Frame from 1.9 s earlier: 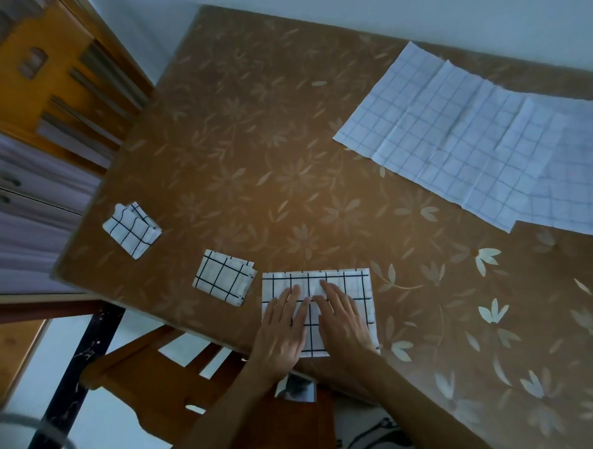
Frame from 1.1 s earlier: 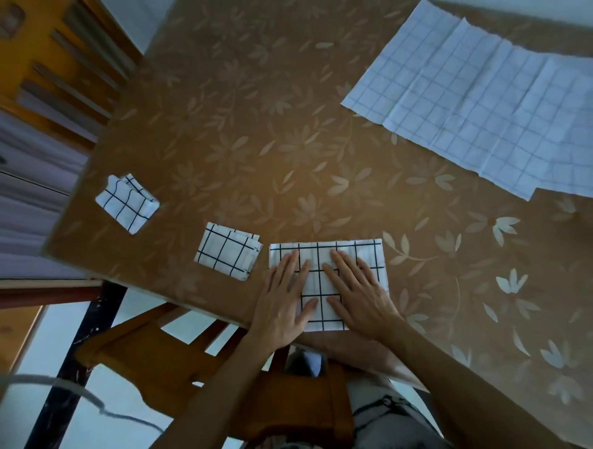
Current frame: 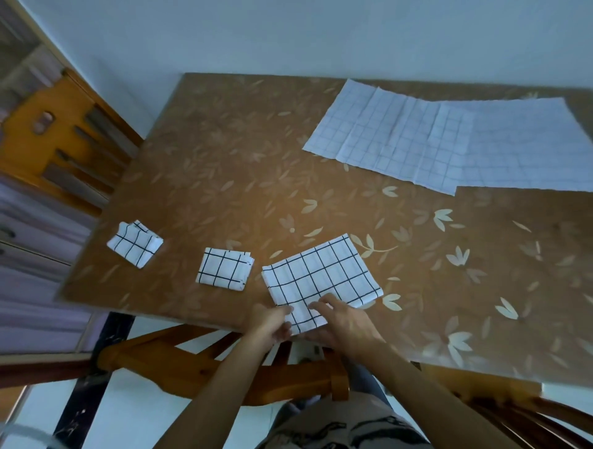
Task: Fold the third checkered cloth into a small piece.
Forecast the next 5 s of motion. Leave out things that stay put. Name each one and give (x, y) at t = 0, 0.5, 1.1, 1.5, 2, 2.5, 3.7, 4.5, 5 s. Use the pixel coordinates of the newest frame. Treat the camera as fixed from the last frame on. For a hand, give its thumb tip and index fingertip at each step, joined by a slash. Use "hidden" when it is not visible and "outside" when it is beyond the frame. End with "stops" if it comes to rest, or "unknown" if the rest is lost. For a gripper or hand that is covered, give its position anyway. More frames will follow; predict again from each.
white checkered cloth: (321, 280) (333, 282) (336, 297) (336, 291) (333, 290) (333, 290) (338, 290) (352, 295) (350, 291)
left hand: (293, 312)/(286, 315) (299, 310)/(298, 308) (302, 323)/(315, 313) (304, 307)/(302, 313) (300, 305)/(301, 307) (300, 300)/(295, 307) (336, 305)/(327, 274) (335, 320)/(340, 301) (325, 310)/(329, 304)
right hand: (307, 336)/(311, 309) (358, 317)/(347, 308) (375, 328)/(366, 315) (375, 307)/(371, 309) (368, 303)/(374, 299) (368, 306)/(376, 305) (357, 277)/(362, 259) (380, 304)/(389, 298) (388, 304)/(379, 291)

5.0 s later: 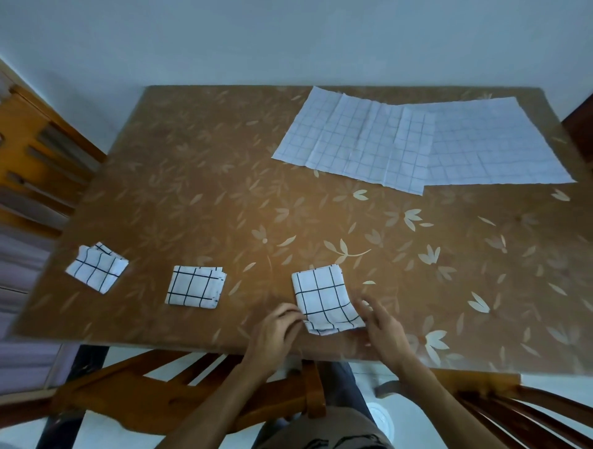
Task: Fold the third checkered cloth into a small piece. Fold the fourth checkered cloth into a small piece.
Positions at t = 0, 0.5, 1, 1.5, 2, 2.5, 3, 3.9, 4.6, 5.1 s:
white checkered cloth: (325, 299) (319, 304) (320, 291) (315, 289) (318, 288) (318, 288) (314, 289) (295, 285) stops
left hand: (300, 321)/(305, 315) (295, 334)/(302, 317) (301, 305)/(301, 307) (300, 294)/(291, 306) (300, 317)/(318, 284) (300, 309)/(308, 274) (298, 295)/(292, 282) (299, 309)/(291, 281) (380, 199)/(378, 194) (413, 183)/(408, 180)
right hand: (364, 310)/(354, 296) (350, 319)/(337, 317) (339, 299)/(345, 306) (337, 286)/(351, 298) (339, 283)/(348, 285) (331, 292)/(342, 266) (338, 297)/(345, 293) (305, 307)/(317, 292) (420, 189)/(417, 186) (430, 193)/(430, 180)

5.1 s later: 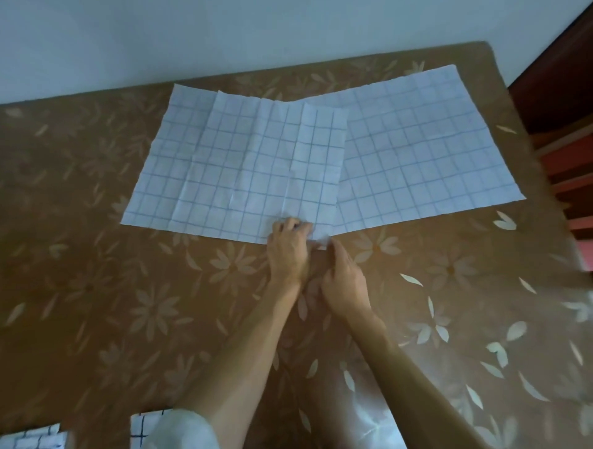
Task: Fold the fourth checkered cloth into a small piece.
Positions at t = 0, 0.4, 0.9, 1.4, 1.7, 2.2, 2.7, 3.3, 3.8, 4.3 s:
white checkered cloth: (244, 167) (292, 222) (270, 324) outside outside outside (307, 367) (308, 360) stops
left hand: (315, 238)/(310, 230) (315, 312)/(314, 319) (244, 424)/(249, 438) outside outside outside (222, 354)/(215, 341) (222, 375)/(205, 353) (301, 383)/(296, 344) (296, 383)/(298, 346)
right hand: (329, 267)/(334, 237) (370, 298)/(363, 253) (388, 409)/(390, 407) outside outside outside (386, 373)/(404, 384) (389, 367)/(417, 353) (320, 364)/(324, 327) (355, 376)/(357, 340)

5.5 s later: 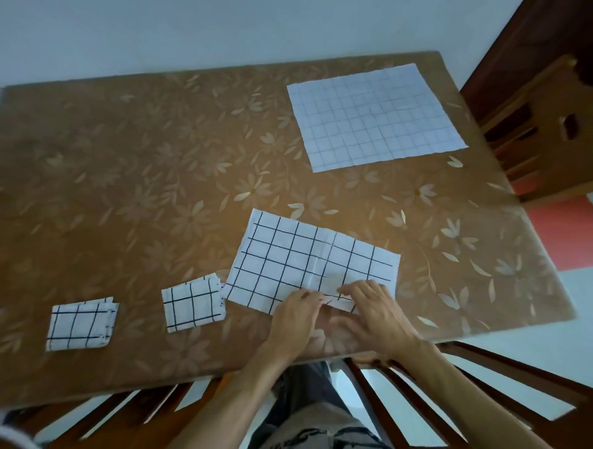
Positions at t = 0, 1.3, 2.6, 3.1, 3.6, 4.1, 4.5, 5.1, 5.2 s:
white checkered cloth: (313, 264) (279, 280) (277, 275) (278, 276) (288, 270) (303, 284) (306, 283) (304, 306) (306, 305)
left hand: (320, 302)/(323, 296) (260, 306)/(257, 299) (278, 314)/(270, 286) (313, 313)/(303, 304) (303, 279)/(303, 286) (261, 263)/(273, 263) (272, 288)/(264, 274) (269, 289)/(272, 285) (279, 302)/(273, 278)
right hand: (335, 315)/(340, 295) (323, 289)/(321, 260) (314, 265)/(320, 238) (348, 287)/(334, 267) (343, 279)/(350, 256) (327, 281)/(326, 283) (340, 290)/(331, 277) (339, 275)/(332, 272) (337, 280)/(331, 266)

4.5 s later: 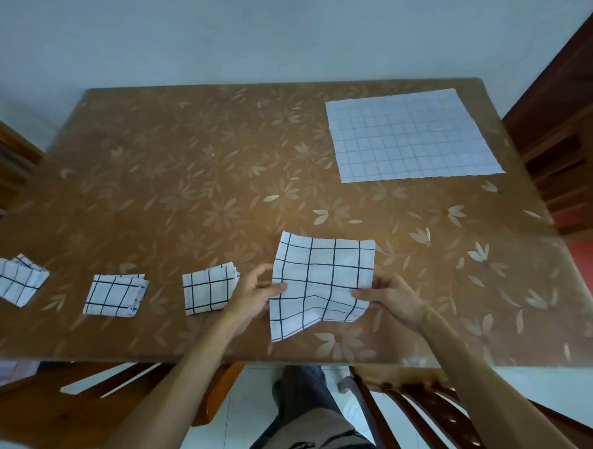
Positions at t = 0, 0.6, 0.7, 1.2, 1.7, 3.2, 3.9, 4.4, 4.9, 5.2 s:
white checkered cloth: (322, 282) (317, 305) (319, 304) (314, 291) (309, 294) (288, 289) (293, 288) (299, 283) stops
left hand: (289, 283)/(282, 269) (286, 283)/(289, 281) (294, 297)/(291, 274) (301, 293)/(306, 283) (283, 291)/(280, 271) (277, 300)/(277, 290) (275, 295)/(268, 282) (292, 296)/(290, 270) (291, 287)/(284, 263) (293, 275)/(291, 255)
right hand: (355, 294)/(347, 280) (355, 280)/(349, 276) (353, 285)/(348, 270) (334, 269)/(343, 250) (325, 295)/(332, 251) (302, 281)/(297, 284) (306, 281)/(301, 263) (301, 293)/(301, 271) (314, 288)/(314, 265) (328, 270)/(321, 255)

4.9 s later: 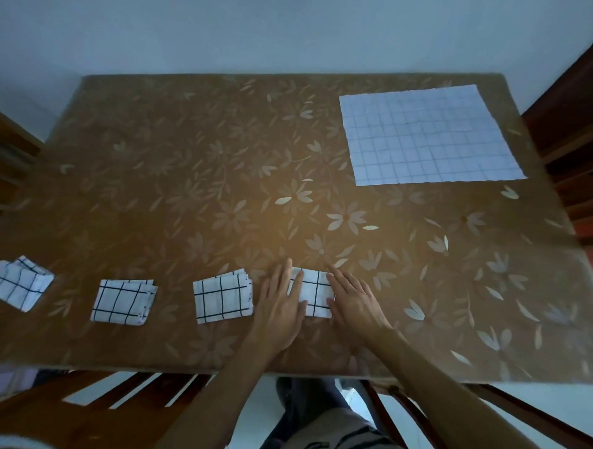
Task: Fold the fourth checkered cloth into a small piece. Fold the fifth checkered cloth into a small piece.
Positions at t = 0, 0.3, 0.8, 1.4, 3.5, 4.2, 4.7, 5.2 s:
white checkered cloth: (425, 136) (425, 136) (425, 136) (425, 136) (425, 136) (429, 138) (462, 155) (488, 151)
left hand: (306, 298)/(299, 271) (311, 289)/(308, 267) (360, 274)/(345, 263) (542, 329)/(543, 305) (589, 150)/(580, 145) (509, 160)/(509, 157) (564, 158)/(571, 158) (553, 163)/(552, 170)
right hand: (330, 299)/(329, 274) (349, 286)/(340, 269) (404, 269)/(396, 257) outside outside (554, 124)/(529, 111) (545, 112)/(536, 114) (570, 71)/(550, 71)

